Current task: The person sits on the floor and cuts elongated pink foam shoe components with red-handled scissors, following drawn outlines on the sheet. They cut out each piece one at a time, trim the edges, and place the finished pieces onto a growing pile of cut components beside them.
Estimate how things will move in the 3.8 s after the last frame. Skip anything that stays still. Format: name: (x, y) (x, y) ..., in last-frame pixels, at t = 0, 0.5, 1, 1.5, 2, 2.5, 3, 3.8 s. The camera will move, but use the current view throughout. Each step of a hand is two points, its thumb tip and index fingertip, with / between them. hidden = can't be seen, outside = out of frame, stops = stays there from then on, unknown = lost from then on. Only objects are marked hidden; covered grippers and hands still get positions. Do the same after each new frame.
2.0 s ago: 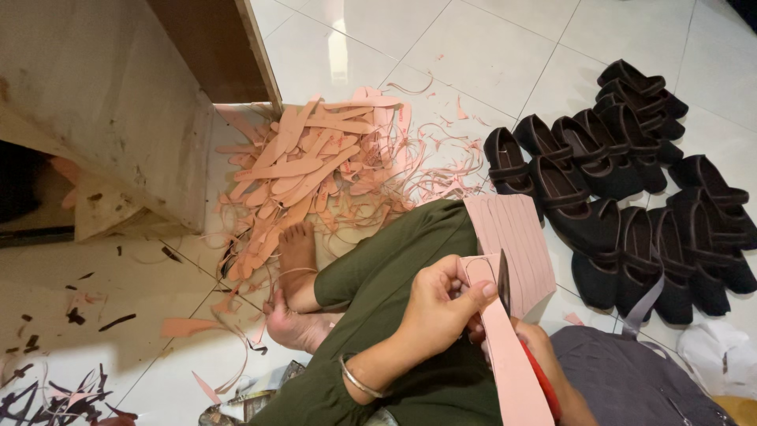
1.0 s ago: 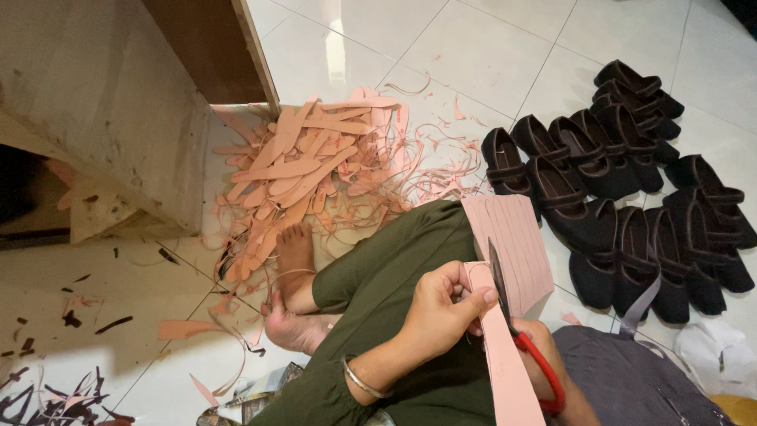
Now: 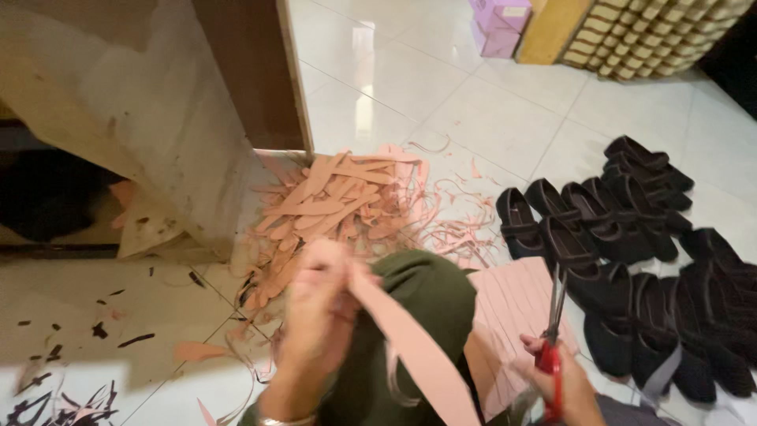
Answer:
red-handled scissors: (551, 338) (505, 353) (516, 187) (426, 160) (517, 163) (499, 166) (452, 174) (447, 174)
elongated pink foam piece: (408, 341) (218, 323) (246, 276) (373, 184) (453, 174) (420, 164) (400, 172) (404, 158)
pink foam sheet with drawn outlines: (511, 325) (510, 306) (510, 164) (406, 189) (417, 198) stops
left hand: (338, 264)/(343, 261) (141, 270)/(153, 259) (215, 223)/(225, 211) (364, 189)/(372, 158) (457, 184)/(452, 183) (463, 165)/(467, 161) (439, 157)/(439, 150) (435, 143)/(439, 140)
right hand: (515, 359)/(530, 345) (498, 362)/(517, 344) (509, 203)/(527, 191) (403, 184)/(404, 187) (488, 166)/(497, 167) (479, 171)/(477, 173) (449, 175)/(437, 190) (450, 173)/(438, 195)

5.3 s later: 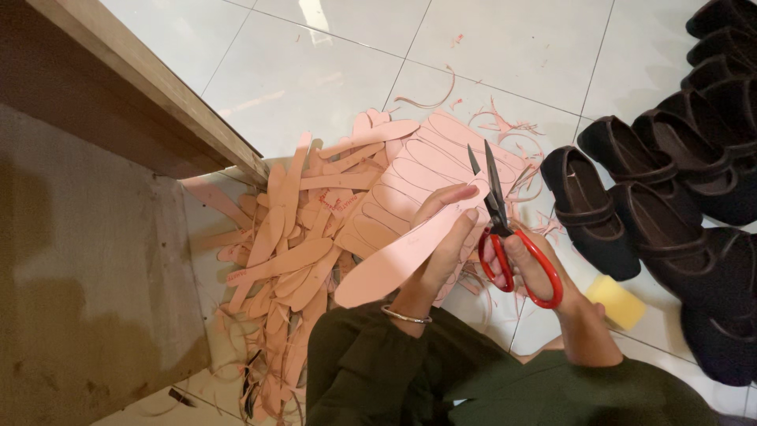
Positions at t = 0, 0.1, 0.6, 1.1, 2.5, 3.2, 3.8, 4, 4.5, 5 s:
red-handled scissors: (499, 222) (500, 222) (501, 228) (480, 232) (481, 232) (558, 196) (676, 197) (617, 197) (522, 213) (490, 231)
elongated pink foam piece: (410, 248) (409, 246) (392, 227) (379, 217) (396, 176) (514, 180) (542, 199) (488, 195) (401, 220) (373, 225)
left hand: (470, 215)/(470, 192) (473, 211)/(473, 188) (458, 208)/(460, 181) (460, 198)/(451, 196) (461, 202)/(462, 196) (484, 257)/(487, 245) (455, 213)/(454, 211) (416, 183)/(419, 183) (471, 209)/(467, 189) (451, 200)/(441, 178)
right hand: (515, 235)/(494, 258) (517, 234)/(494, 260) (515, 240)/(501, 269) (484, 241)/(468, 257) (482, 243)/(476, 270) (526, 218)/(523, 210) (614, 208)/(618, 204) (567, 216)/(569, 216) (514, 236)/(494, 231) (494, 256)/(474, 248)

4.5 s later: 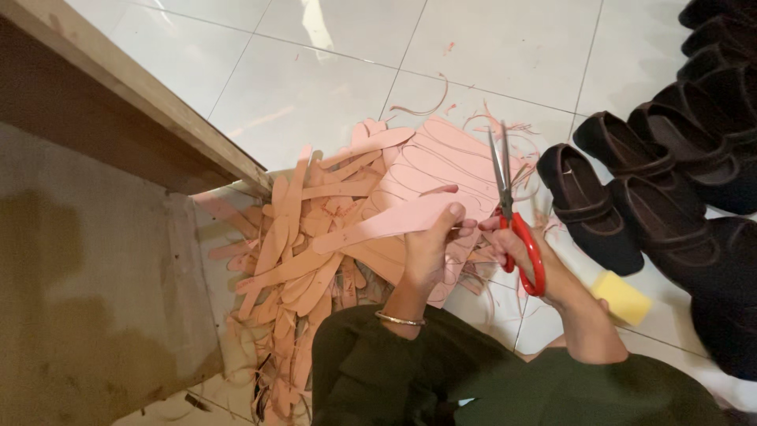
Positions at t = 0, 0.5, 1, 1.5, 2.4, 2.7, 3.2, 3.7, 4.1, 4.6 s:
red-handled scissors: (506, 209) (477, 228) (482, 226) (476, 232) (471, 232) (472, 232) (495, 208) (596, 182) (608, 181) (571, 195)
elongated pink foam piece: (390, 221) (363, 227) (377, 196) (407, 165) (405, 167) (406, 168) (401, 191) (482, 195) (521, 223) (453, 183)
left hand: (455, 207)/(452, 189) (435, 199)/(427, 180) (434, 208)/(440, 209) (439, 213)/(437, 207) (435, 209)/(438, 205) (436, 209)/(438, 205) (450, 214)/(450, 212) (389, 189)/(368, 173) (472, 254)/(470, 259) (454, 217)/(452, 201)
right hand: (498, 231)/(482, 228) (480, 251)/(463, 246) (480, 259)/(474, 247) (479, 260)/(468, 254) (471, 246)/(471, 268) (474, 245)/(475, 269) (480, 234)/(480, 230) (564, 207)/(562, 210) (574, 204)/(576, 207) (551, 214)/(541, 196)

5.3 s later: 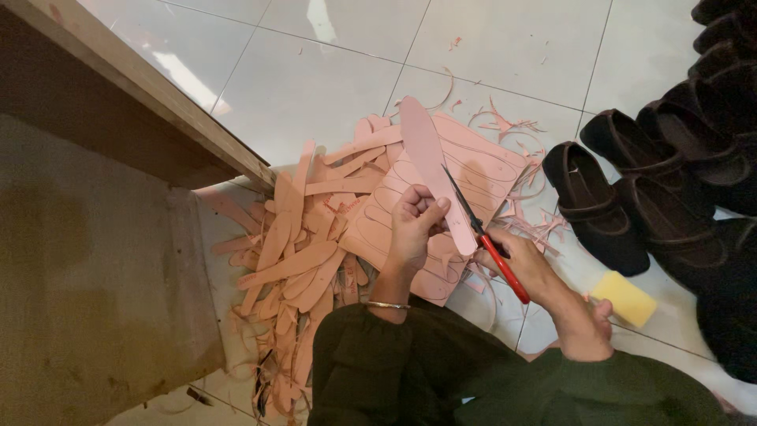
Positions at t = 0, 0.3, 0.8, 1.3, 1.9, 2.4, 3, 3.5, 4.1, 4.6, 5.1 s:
red-handled scissors: (479, 230) (479, 230) (477, 230) (482, 237) (487, 238) (470, 246) (473, 242) (478, 238) (469, 243) stops
elongated pink foam piece: (435, 175) (438, 181) (434, 179) (436, 181) (450, 190) (435, 207) (446, 214) (457, 222) (453, 240) (460, 240) (457, 251)
left hand: (443, 200)/(438, 197) (449, 205)/(442, 203) (444, 203)/(437, 202) (449, 204)/(440, 206) (460, 216)/(455, 215) (433, 195)/(434, 191) (441, 200)/(442, 197) (454, 208)/(454, 205) (444, 201)/(446, 198) (449, 202)/(449, 202) (447, 203)/(451, 196)
right hand: (475, 254)/(480, 254) (474, 258)/(477, 251) (475, 257)/(467, 251) (465, 256)/(467, 251) (464, 256)/(468, 243) (456, 266)/(464, 279) (456, 254)/(467, 275) (466, 251)/(463, 263) (464, 257)/(455, 265) (463, 256)/(463, 272) (464, 256)/(470, 264)

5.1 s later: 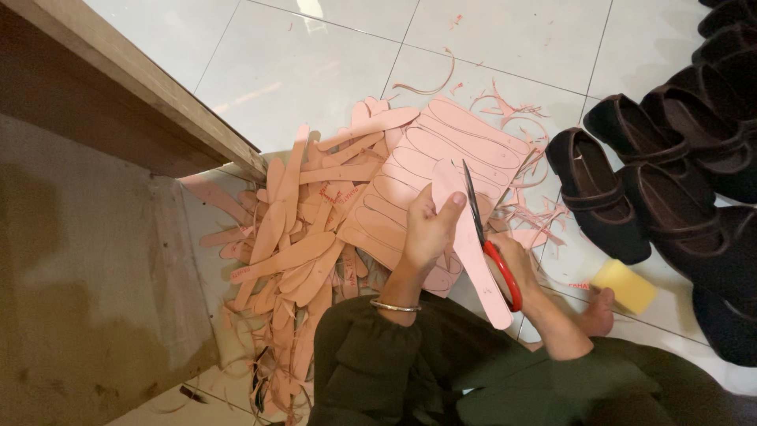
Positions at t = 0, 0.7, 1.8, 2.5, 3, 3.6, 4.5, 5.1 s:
red-handled scissors: (483, 235) (489, 231) (590, 184) (696, 181) (675, 185) (691, 189) outside (626, 192)
pink foam sheet with drawn outlines: (433, 189) (433, 189) (433, 189) (502, 153) (461, 75) (478, 142) (607, 180) (448, 118)
left hand: (459, 194)/(462, 186) (472, 203)/(474, 198) (364, 187)/(323, 153) (423, 183)/(415, 151) (418, 208)/(407, 202) (455, 245)/(468, 243) (447, 252)/(444, 249) (430, 199)/(421, 171)
right hand: (473, 249)/(478, 256) (475, 245)/(476, 250) (580, 193)/(556, 209) (659, 193)/(629, 201) (634, 199)/(611, 200) (625, 223)/(624, 186) (751, 208)/outside (593, 206)/(584, 208)

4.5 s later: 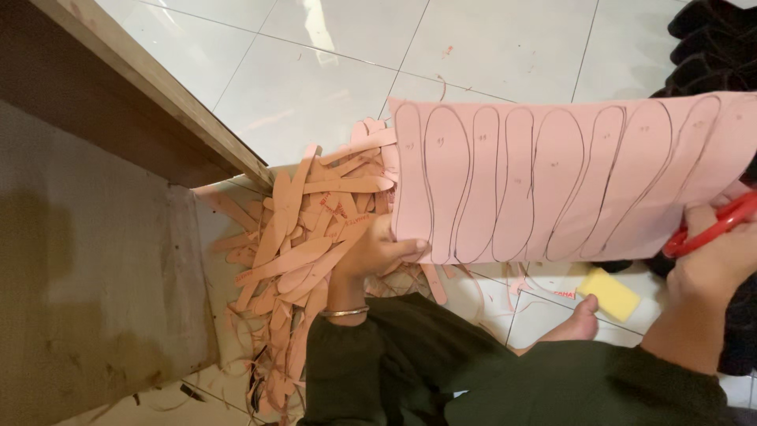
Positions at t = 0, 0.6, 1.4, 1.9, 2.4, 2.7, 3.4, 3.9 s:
red-handled scissors: (731, 213) (581, 191) (460, 237) (463, 235) (462, 233) (460, 233) (466, 231) (468, 232)
pink foam sheet with drawn outlines: (562, 180) (426, 129) (409, 91) (411, 90) (398, 96) (397, 101) (388, 104) (401, 103)
left hand: (424, 244)/(422, 242) (410, 198)/(404, 176) (422, 198)/(416, 184) (430, 203)/(423, 188) stops
right hand: (690, 204)/(717, 183) (554, 205)/(547, 207) (452, 257)/(450, 250) (455, 257)/(451, 247) (456, 252)/(450, 247) (456, 255)/(448, 248) (451, 247)/(461, 251) (457, 246)/(464, 253)

